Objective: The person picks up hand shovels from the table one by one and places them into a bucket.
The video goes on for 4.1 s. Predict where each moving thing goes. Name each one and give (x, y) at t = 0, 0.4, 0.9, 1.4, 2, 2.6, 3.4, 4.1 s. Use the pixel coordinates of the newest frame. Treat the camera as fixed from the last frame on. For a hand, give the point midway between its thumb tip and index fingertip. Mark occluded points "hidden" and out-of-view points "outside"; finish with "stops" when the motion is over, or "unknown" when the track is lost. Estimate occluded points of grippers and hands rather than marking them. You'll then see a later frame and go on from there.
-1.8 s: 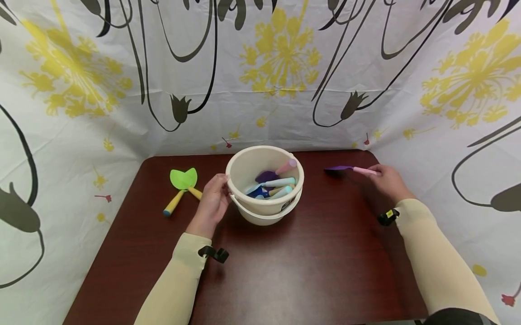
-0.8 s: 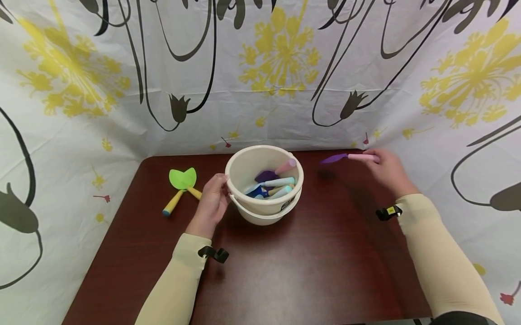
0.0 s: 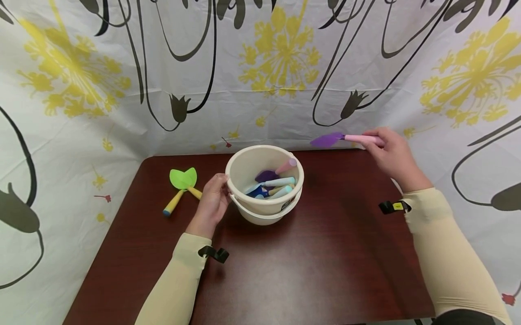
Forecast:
purple shovel with pink handle: (344, 137) (332, 134) (300, 147) (274, 167) (265, 179) (263, 188) stops
right hand: (365, 139) (354, 136) (323, 146) (294, 163) (285, 173) (277, 183) stops

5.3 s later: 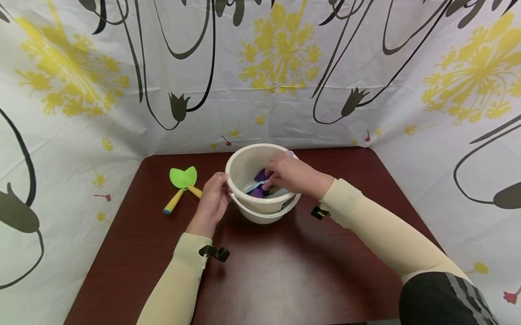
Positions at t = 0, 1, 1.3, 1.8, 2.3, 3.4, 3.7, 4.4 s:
left hand: (233, 176) (233, 176) (233, 176) (233, 176) (234, 175) (220, 179) (208, 187) (210, 199)
right hand: (274, 180) (305, 157) (302, 159) stops

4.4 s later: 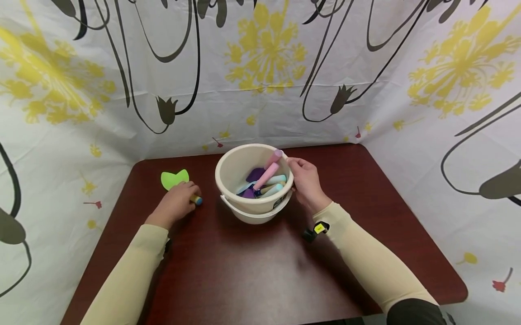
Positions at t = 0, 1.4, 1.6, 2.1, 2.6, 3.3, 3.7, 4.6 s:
green shovel with yellow handle: (180, 188) (179, 183) (172, 178) (164, 176) (160, 172) (166, 165) (173, 163) (193, 149)
left hand: (201, 201) (189, 179) (181, 175) (170, 170) (158, 165) (154, 153) (159, 145) (174, 127)

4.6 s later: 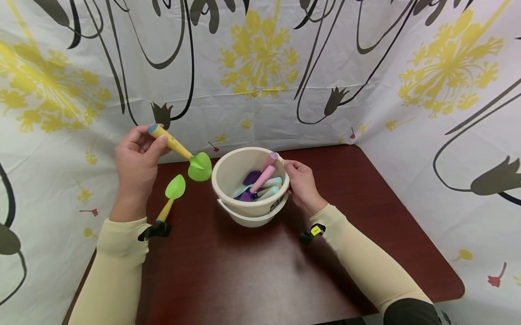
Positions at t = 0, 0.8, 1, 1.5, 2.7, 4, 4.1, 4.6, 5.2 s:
green shovel with yellow handle: (185, 153) (210, 157) (220, 162) (237, 175) (242, 184) (236, 189) stops
left hand: (169, 132) (196, 132) (208, 138) (232, 152) (246, 163) (242, 166) stops

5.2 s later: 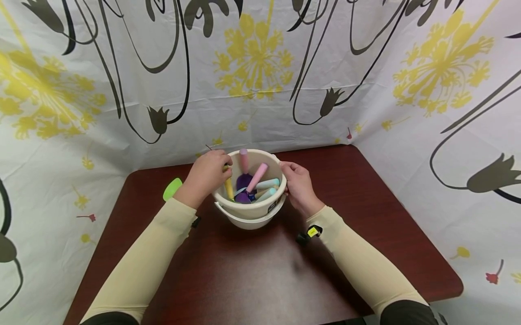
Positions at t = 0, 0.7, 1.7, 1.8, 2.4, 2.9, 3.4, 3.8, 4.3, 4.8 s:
green shovel with yellow handle: (230, 191) (236, 185) stops
green shovel with yellow handle: (169, 195) (169, 195) (169, 195) (169, 195) (167, 204) (168, 203) (167, 203) (164, 202) (159, 200) (156, 197)
left hand: (236, 168) (235, 167) (191, 173) (184, 178) (167, 210) (167, 218) (161, 218) (153, 212) (148, 205) (143, 197)

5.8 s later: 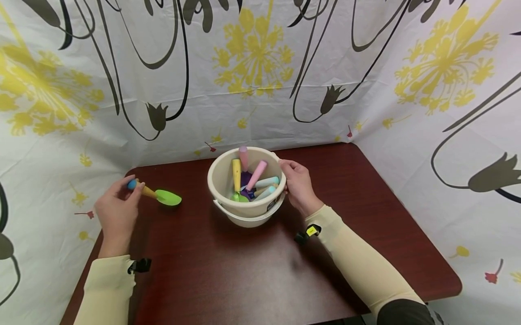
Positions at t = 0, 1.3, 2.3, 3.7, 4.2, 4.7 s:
green shovel with yellow handle: (152, 193) (160, 183) (164, 164) (222, 160) (230, 171) (233, 181)
left hand: (143, 179) (158, 161) (159, 135) (239, 137) (251, 156) (259, 171)

